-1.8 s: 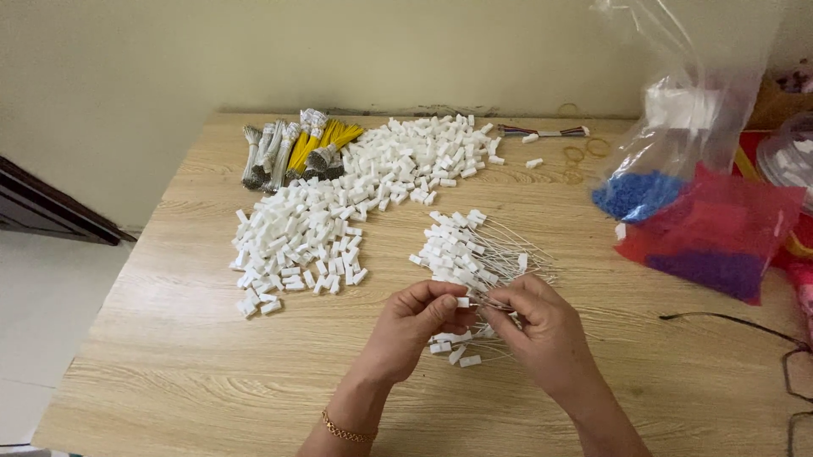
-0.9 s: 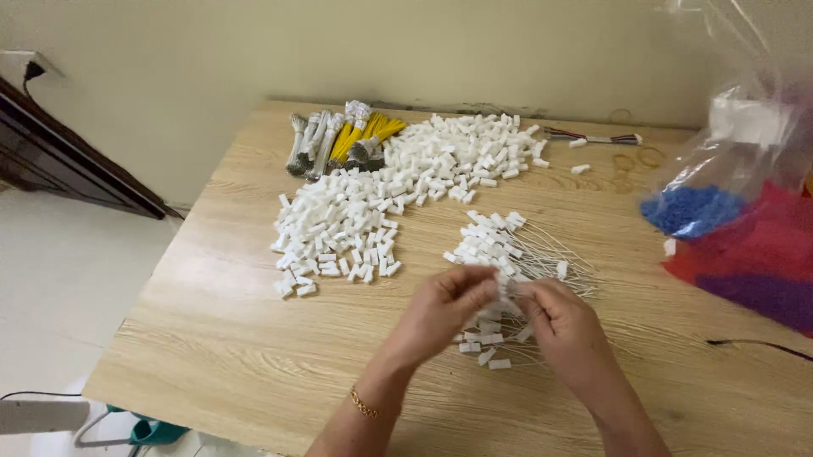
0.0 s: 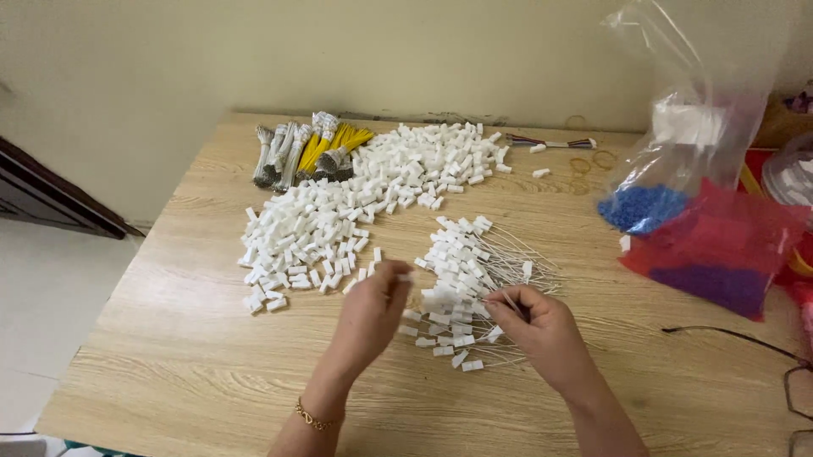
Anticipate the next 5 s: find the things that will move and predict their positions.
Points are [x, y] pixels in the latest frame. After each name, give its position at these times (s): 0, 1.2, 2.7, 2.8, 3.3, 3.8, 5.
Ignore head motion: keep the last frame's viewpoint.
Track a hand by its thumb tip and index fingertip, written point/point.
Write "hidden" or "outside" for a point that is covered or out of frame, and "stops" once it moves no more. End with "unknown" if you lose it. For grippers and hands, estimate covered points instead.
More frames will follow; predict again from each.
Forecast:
white plastic connector: [405, 277] [461, 296] hidden hidden hidden hidden hidden
left hand: [405, 287]/[411, 280] [459, 303]/[464, 282] [398, 263]/[384, 252] [384, 255]/[380, 254] [459, 300]/[467, 287] [456, 300]/[469, 290] [457, 297]/[469, 298]
right hand: [493, 310]/[488, 302] [497, 313]/[499, 304] [500, 299]/[499, 281] [503, 298]/[505, 291] [493, 310]/[490, 303] stops

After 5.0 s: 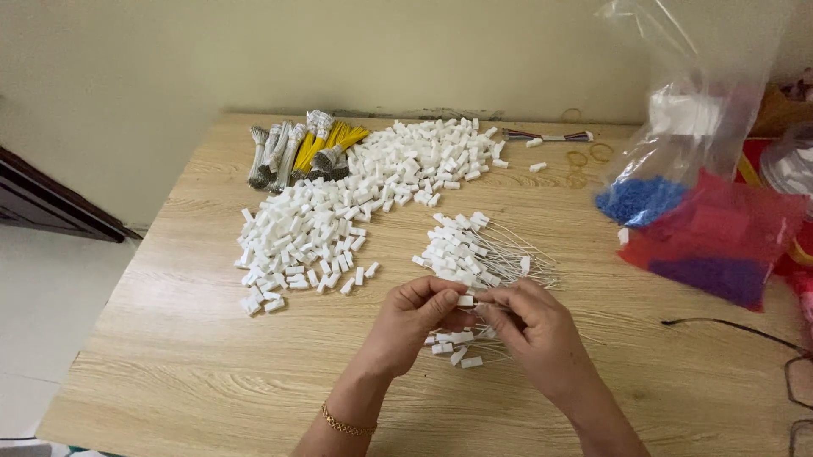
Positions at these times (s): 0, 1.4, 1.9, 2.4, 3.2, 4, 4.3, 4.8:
thin white wires: [498, 306] [496, 290] [493, 289] [505, 301] [504, 298] [494, 304] [491, 302] [501, 287]
white plastic connector: [371, 269] hidden hidden [468, 289] [466, 289] [469, 298] [464, 298] hidden
white plastic connector: [358, 275] [358, 275] [358, 275] [358, 275] [358, 275] [358, 275] [358, 275] [399, 274]
left hand: [452, 293]/[463, 294] [419, 273]/[415, 269] [402, 266]/[399, 264] [463, 290]/[472, 288] [455, 287]/[467, 285] [457, 290]/[469, 290] [454, 288]/[465, 288] [359, 267]/[354, 265]
right hand: [483, 313]/[480, 298] [496, 294]/[495, 283] [493, 296]/[488, 292] [493, 302]/[492, 298] [495, 302]/[495, 291] [483, 308]/[485, 303] [479, 307]/[480, 305] [496, 294]/[500, 285]

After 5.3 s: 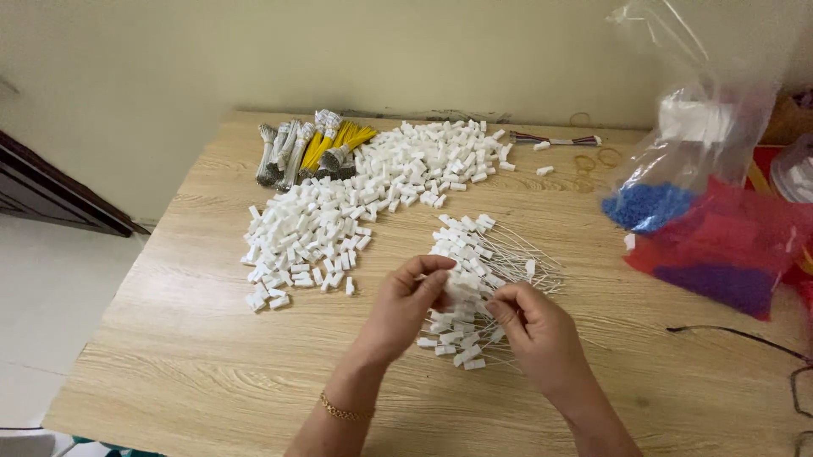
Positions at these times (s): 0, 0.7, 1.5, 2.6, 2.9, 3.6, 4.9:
bundle of yellow wires: [349, 146] [349, 146] [349, 146] [349, 146] [349, 146] [342, 147] [474, 305]
printed white paper wrapper: [335, 156] [335, 156] [335, 156] [335, 156] hidden hidden [484, 261]
white plastic connector: [448, 273] [482, 302] [475, 294] [476, 296] hidden hidden hidden
left hand: [444, 275]/[454, 268] [476, 297]/[482, 298] [460, 287]/[468, 278] [468, 288]/[470, 282] [352, 184]/[337, 168] [334, 159]/[336, 142] [479, 290]/[492, 274]
right hand: [489, 307]/[494, 304] [490, 313]/[492, 301] [493, 310]/[498, 301] [492, 309]/[498, 301] [494, 305]/[490, 285] [514, 302]/[513, 285] [494, 281]/[502, 269]

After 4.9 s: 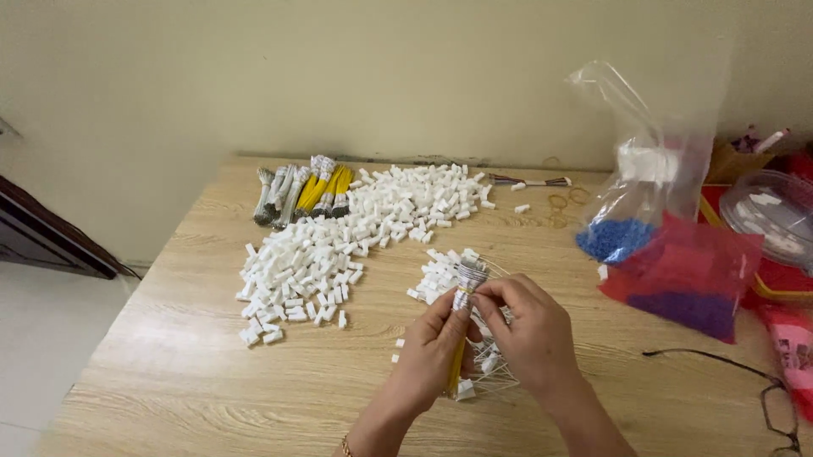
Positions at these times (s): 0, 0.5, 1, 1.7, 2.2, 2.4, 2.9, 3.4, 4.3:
bundle of yellow wires: [460, 325] [453, 332] [438, 321] [439, 321] [436, 319] [445, 326] [435, 324] [440, 324] [430, 305]
printed white paper wrapper: [467, 284] [463, 292] [446, 279] [452, 287] [449, 280] [459, 290] [447, 288] [454, 289] [439, 275]
left hand: [464, 311]/[475, 297] [459, 316]/[473, 307] [441, 307]/[433, 274] [435, 311]/[447, 289] [441, 306]/[442, 281] [448, 318]/[446, 288] [431, 315]/[439, 286] [442, 318]/[443, 284] [435, 313]/[427, 276]
right hand: [477, 301]/[485, 291] [476, 308]/[485, 306] [475, 316]/[480, 317] [472, 317]/[468, 304] [475, 320]/[478, 314] [507, 296]/[497, 304] [461, 316]/[460, 306] [498, 293]/[489, 300] [557, 194]/[560, 184]

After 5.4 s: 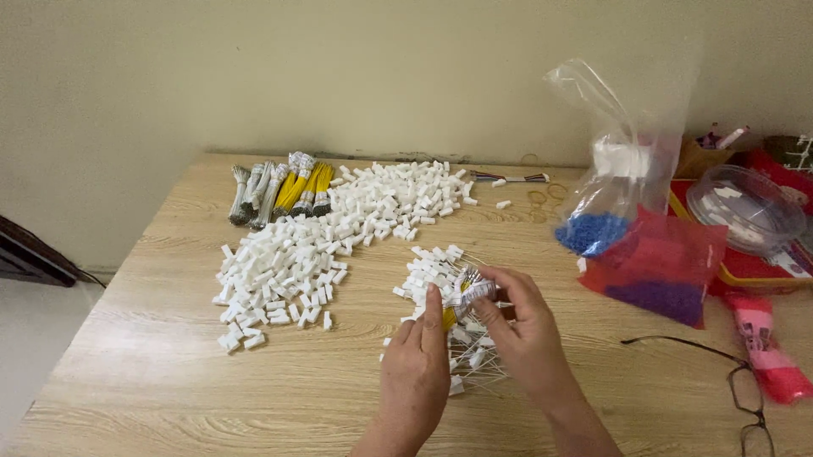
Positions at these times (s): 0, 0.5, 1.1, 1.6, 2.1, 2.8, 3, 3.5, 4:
bundle of yellow wires: [450, 317] [444, 323] [463, 338] [534, 375] [592, 354] [592, 336] stops
black-framed eyeglasses: [750, 409] [750, 409] [750, 409] [750, 409] [750, 409] [750, 409] [750, 409] [779, 423] outside
left hand: [436, 337]/[425, 286] [449, 336]/[436, 295] [465, 345]/[455, 302] [531, 402]/[501, 328] [505, 417]/[483, 337] [482, 428]/[489, 371] [483, 430]/[492, 377] [482, 430]/[488, 387] outside/[523, 444]
right hand: [476, 301]/[487, 265] [492, 314]/[493, 305] outside/[753, 456] [528, 371]/[508, 364] [565, 333]/[565, 346] [707, 367]/[739, 338] [732, 380]/[747, 346] [781, 386]/[779, 362] outside/[462, 453]

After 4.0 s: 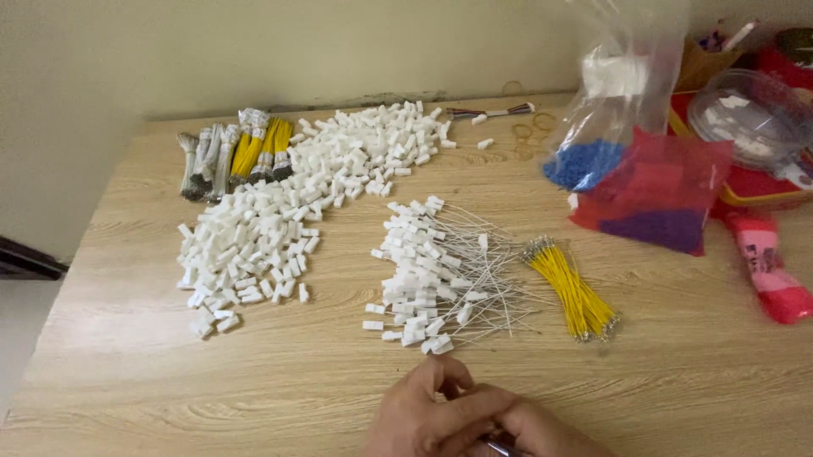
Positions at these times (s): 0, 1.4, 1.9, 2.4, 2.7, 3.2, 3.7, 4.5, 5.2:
black-framed eyeglasses: [498, 443] outside hidden hidden hidden hidden hidden hidden hidden
small bunch of yellow wires: hidden hidden hidden hidden hidden hidden [607, 230] [488, 298] [476, 312]
left hand: [485, 434]/[504, 400] [349, 383]/[332, 369] unknown
right hand: [472, 449]/[449, 412] [706, 455]/[672, 414] [527, 391]/[510, 346] [608, 399]/[604, 361] [573, 238]/[581, 231] [552, 255]/[566, 258] [605, 240]/[598, 242] [464, 308]/[463, 295] [457, 324]/[460, 309]

